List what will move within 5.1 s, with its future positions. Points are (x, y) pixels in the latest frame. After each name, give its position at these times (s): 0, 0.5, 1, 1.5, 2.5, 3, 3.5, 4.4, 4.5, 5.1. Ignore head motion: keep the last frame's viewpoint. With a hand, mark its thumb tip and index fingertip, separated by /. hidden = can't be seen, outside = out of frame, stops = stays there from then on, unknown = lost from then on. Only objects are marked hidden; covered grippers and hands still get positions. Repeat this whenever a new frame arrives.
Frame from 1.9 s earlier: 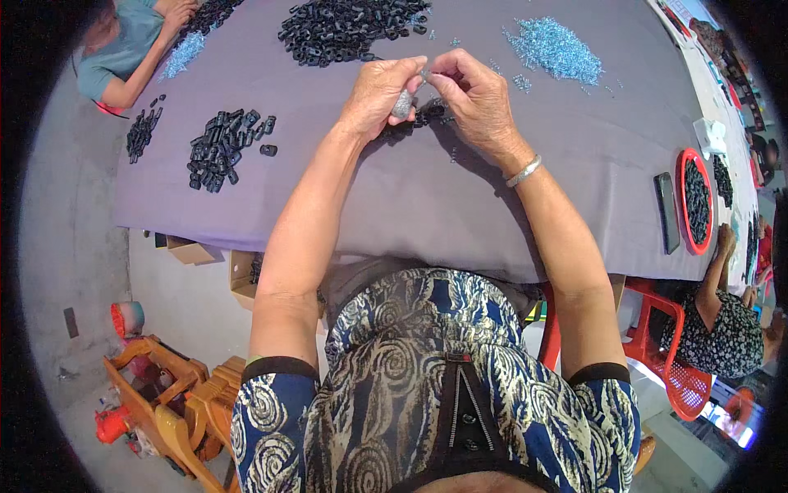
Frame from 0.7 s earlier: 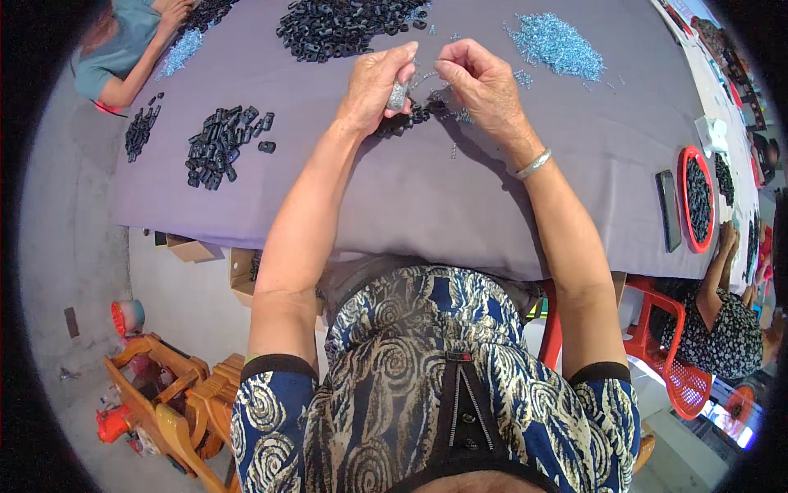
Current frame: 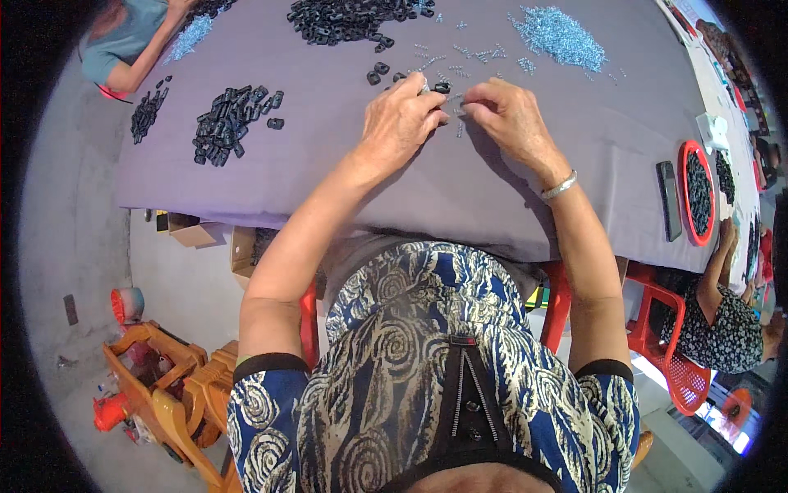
gray tape-wrapped hand tool: (422, 85) (391, 82) (359, 81) (377, 94) (416, 126) (432, 129) (382, 108) (432, 135) (432, 136) (443, 158)
black plastic housing: hidden (325, 103) (376, 98) (378, 104) (426, 127) (424, 126) (413, 119) (421, 121) (421, 122) (438, 139)
small metal spring: hidden hidden hidden hidden hidden (454, 119) (446, 115) (436, 126) (436, 127) hidden
left hand: (443, 117)/(439, 101) (349, 96)/(346, 86) (386, 105)/(382, 89) (384, 111)/(381, 93) (430, 135)/(432, 114) (431, 135)/(436, 119) (422, 129)/(422, 116) (419, 128)/(420, 116) (419, 127)/(420, 116) (437, 143)/(445, 137)
right hand: (474, 103)/(474, 97) (543, 99)/(536, 101) (539, 100)/(535, 102) (533, 103)/(533, 103) (468, 119)/(470, 112) (466, 124)/(465, 115) (462, 120)/(466, 120) (445, 126)/(444, 125) (445, 126)/(444, 125) (459, 141)/(451, 135)

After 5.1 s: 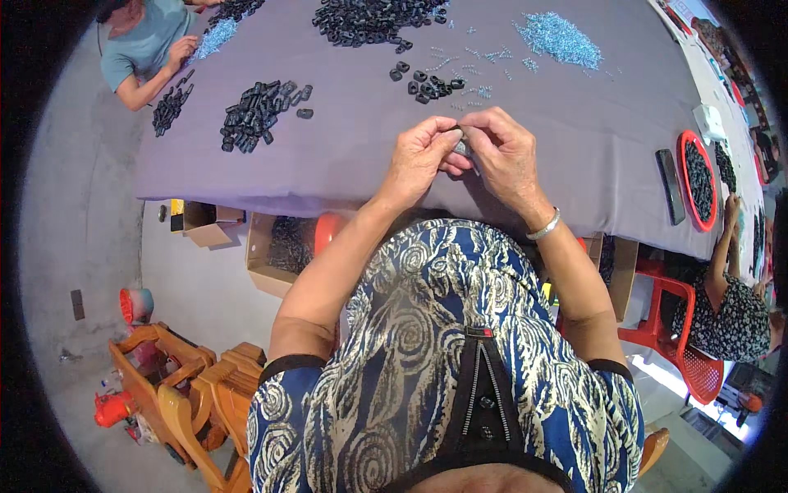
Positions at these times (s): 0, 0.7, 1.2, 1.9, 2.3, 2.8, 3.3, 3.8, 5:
gray tape-wrapped hand tool: (461, 147) (426, 115) (430, 117) (436, 125) (436, 126) (440, 132) (443, 135) (444, 136) (448, 140)
black plastic housing: (456, 128) (422, 103) (426, 105) (431, 108) (431, 110) (436, 113) (439, 115) (440, 116) (446, 120)
small black plastic insert: hidden (447, 87) (447, 91) (437, 104) (437, 107) (443, 111) (445, 114) (447, 115) (452, 120)
left hand: (456, 132)/(462, 128) (421, 110)/(425, 102) (422, 111)/(425, 104) (429, 115)/(437, 109) (430, 116)/(435, 107) (434, 118)/(443, 116) (435, 119)/(446, 118) (437, 122)/(448, 118) (442, 124)/(452, 121)
right hand: (475, 129)/(468, 124) (454, 82)/(451, 79) (453, 90)/(451, 84) (443, 102)/(442, 105) (445, 103)/(443, 107) (448, 106)/(447, 109) (453, 108)/(451, 111) (452, 109)/(452, 111) (458, 112)/(459, 114)

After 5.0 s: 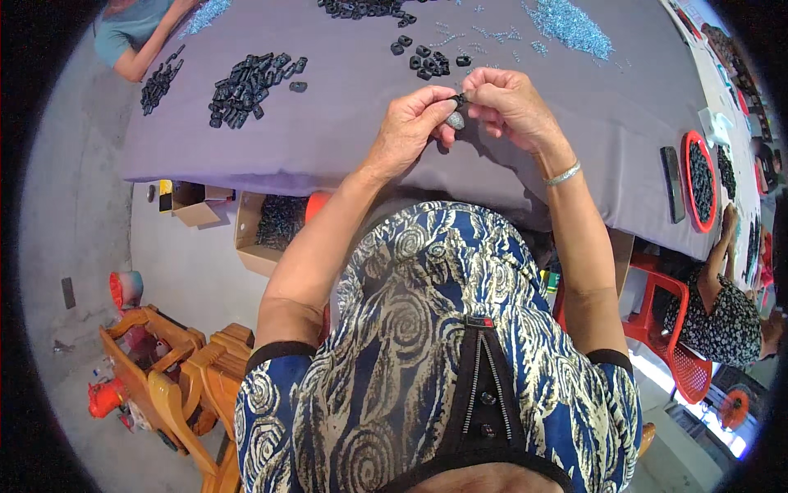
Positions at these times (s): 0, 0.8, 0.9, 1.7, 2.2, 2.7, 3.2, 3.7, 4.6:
gray tape-wrapped hand tool: (456, 120) (456, 120) (456, 120) (458, 129) (456, 131) (454, 128) (454, 125) (448, 118) (460, 96)
black plastic housing: (454, 99) (456, 100) (456, 100) (460, 109) (457, 110) (458, 108) (459, 104) (453, 102) (475, 118)
left hand: (450, 102)/(460, 100) (453, 103)/(463, 101) (453, 103)/(463, 101) (456, 111)/(468, 112) (454, 112)/(466, 113) (453, 108)/(462, 110) (457, 110)/(464, 115) (451, 103)/(457, 106) (469, 118)/(483, 114)
right hand: (468, 90)/(469, 93) (470, 92)/(468, 96) (470, 91)/(468, 96) (473, 107)/(474, 112) (468, 111)/(470, 117) (465, 108)/(463, 111) (464, 106)/(462, 110) (461, 102)/(459, 98) (488, 96)/(467, 127)

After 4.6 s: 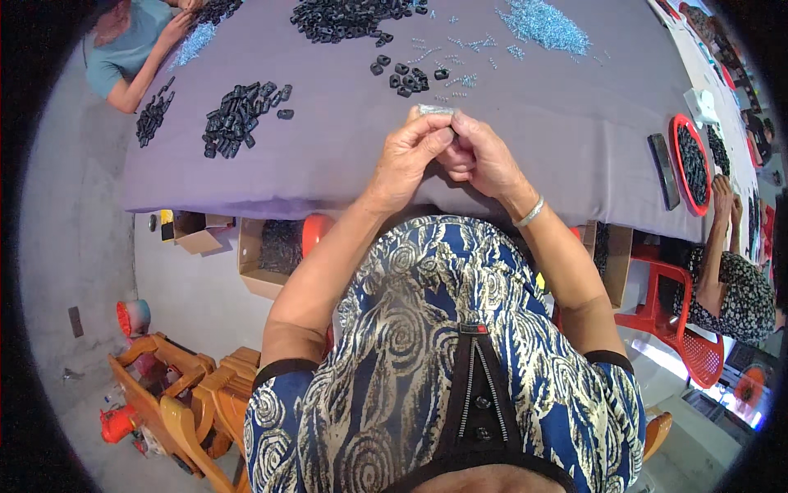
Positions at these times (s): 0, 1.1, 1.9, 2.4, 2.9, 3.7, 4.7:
gray tape-wrapped hand tool: (435, 111) (431, 104) (328, 92) (276, 92) hidden hidden (337, 100)
black plastic housing: (451, 131) (447, 118) (298, 108) hidden hidden hidden hidden
left hand: (445, 132)/(458, 126) (446, 130)/(450, 120) (306, 107)/(299, 101) (307, 94)/(302, 83) (351, 113)/(349, 109) (359, 112)/(357, 110) (359, 113)/(358, 112)
right hand: (460, 109)/(444, 141) (455, 119)/(454, 147) (431, 135)/(451, 154) (465, 106)/(461, 158) (411, 158)/(422, 156) (418, 136)/(437, 174) (407, 155)/(433, 178)

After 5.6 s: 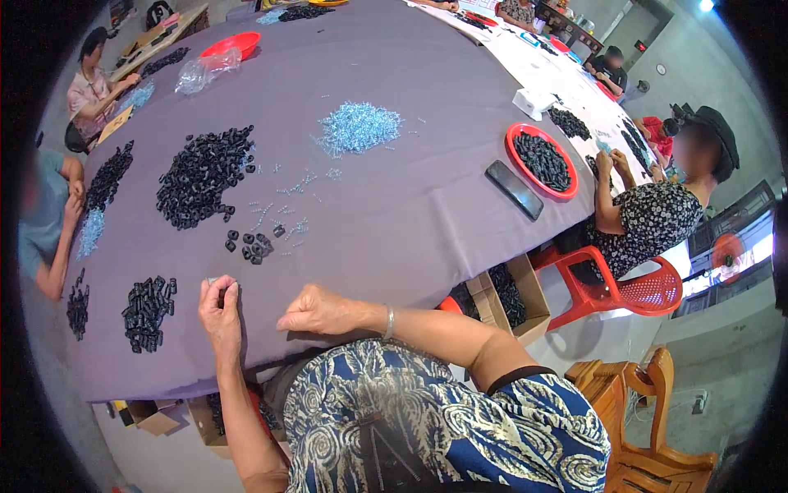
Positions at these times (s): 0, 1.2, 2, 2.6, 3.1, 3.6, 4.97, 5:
gray tape-wrapped hand tool: (212, 281) (215, 277) (252, 273) (299, 295) (274, 274) (271, 277) (280, 272) (280, 271)
black plastic housing: (278, 230) (282, 230) (274, 248) (287, 279) (261, 269) stops
left hand: (233, 285)/(232, 282) (239, 281)/(238, 277) (260, 273)/(256, 265) (288, 283)/(298, 278) (266, 271)/(269, 261) (261, 275)/(264, 266) (265, 267)/(270, 256) (265, 267)/(270, 256)
right hand: (281, 325)/(308, 330) (291, 219)/(289, 215) (289, 241)/(286, 233) (297, 272)/(296, 265) (295, 252)/(292, 251) (280, 252)/(274, 254) (274, 255)/(270, 252) (274, 256)/(269, 253)

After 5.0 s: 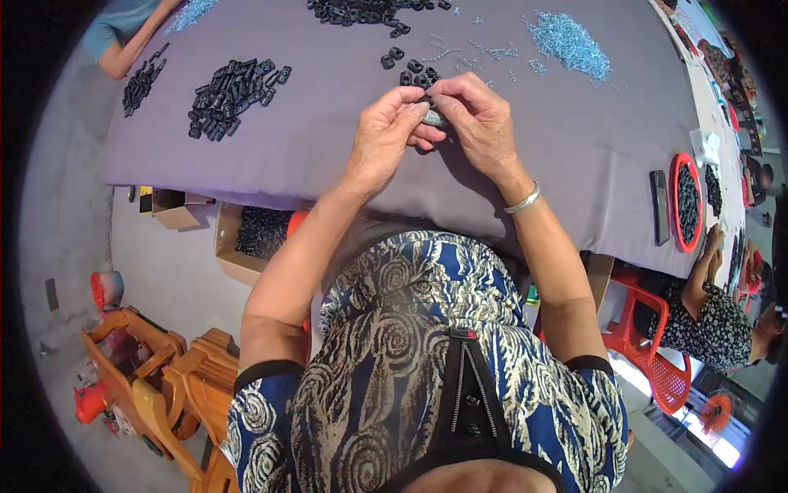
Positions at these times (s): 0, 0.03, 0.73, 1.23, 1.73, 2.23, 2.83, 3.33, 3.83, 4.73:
gray tape-wrapped hand tool: (433, 118) (433, 118) (382, 91) hidden hidden hidden hidden hidden hidden (444, 139)
black plastic housing: (425, 100) (425, 99) (384, 81) (384, 81) (390, 84) (412, 98) (412, 98) (412, 106) (422, 110) (441, 122)
small black plastic insert: hidden hidden hidden hidden (436, 85) (442, 100) (449, 119) (453, 122) (460, 116) (452, 122)
left hand: (422, 104)/(429, 96) (422, 103)/(428, 96) (380, 87)/(384, 79) (383, 88)/(385, 80) (389, 90)/(391, 82) (412, 107)/(415, 99) (412, 106)/(414, 100) (413, 113)/(414, 107) (423, 118)/(425, 111) (441, 130)/(447, 120)
right hand: (441, 97)/(437, 92) (440, 98)/(436, 92) (477, 87)/(474, 77) (482, 103)/(478, 96) (444, 89)/(439, 78) (454, 119)/(452, 115) (466, 121)/(460, 112) (466, 126)/(467, 118) (470, 119)/(468, 116) (460, 116)/(461, 119)

